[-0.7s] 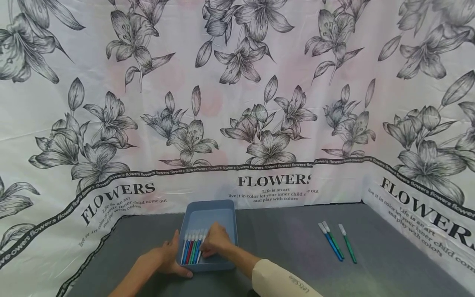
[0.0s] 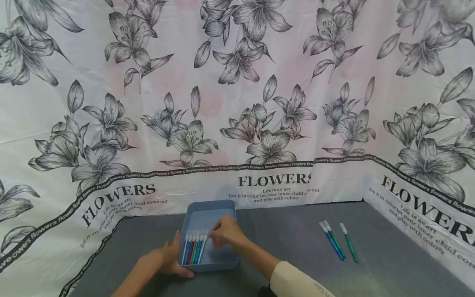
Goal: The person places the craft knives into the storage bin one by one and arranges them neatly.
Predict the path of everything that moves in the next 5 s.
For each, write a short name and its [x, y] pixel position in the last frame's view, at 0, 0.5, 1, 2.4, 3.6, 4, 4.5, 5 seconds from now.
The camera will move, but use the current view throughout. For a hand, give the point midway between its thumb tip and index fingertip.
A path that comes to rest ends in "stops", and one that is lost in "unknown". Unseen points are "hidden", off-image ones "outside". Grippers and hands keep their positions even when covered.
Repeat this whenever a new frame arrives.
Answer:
blue craft knife: [332, 242] [332, 242] [332, 242] [331, 241] [242, 236] [224, 243] [210, 248] [204, 250]
right hand: [213, 234] [243, 223] [306, 223] [334, 233] [245, 230] [226, 237] [215, 245] [212, 248]

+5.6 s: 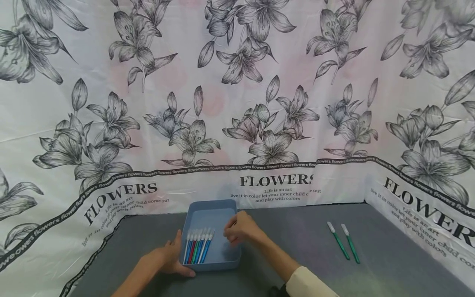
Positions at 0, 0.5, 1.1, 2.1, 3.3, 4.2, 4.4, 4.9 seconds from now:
green craft knife: [338, 241] [338, 241] [338, 241] [339, 241] [239, 236] [213, 248] stops
right hand: [229, 232] [275, 223] [336, 228] [341, 234] [241, 231] [217, 244] stops

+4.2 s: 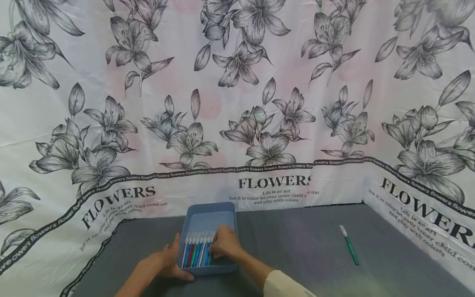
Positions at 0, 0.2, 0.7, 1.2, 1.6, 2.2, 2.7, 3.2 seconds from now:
green craft knife: [350, 245] [350, 245] [350, 245] [350, 245] [350, 245] [350, 245] [347, 243] [341, 235]
right hand: [216, 246] [215, 248] [218, 247] [242, 232] [290, 228] [353, 236] [353, 237] [342, 230]

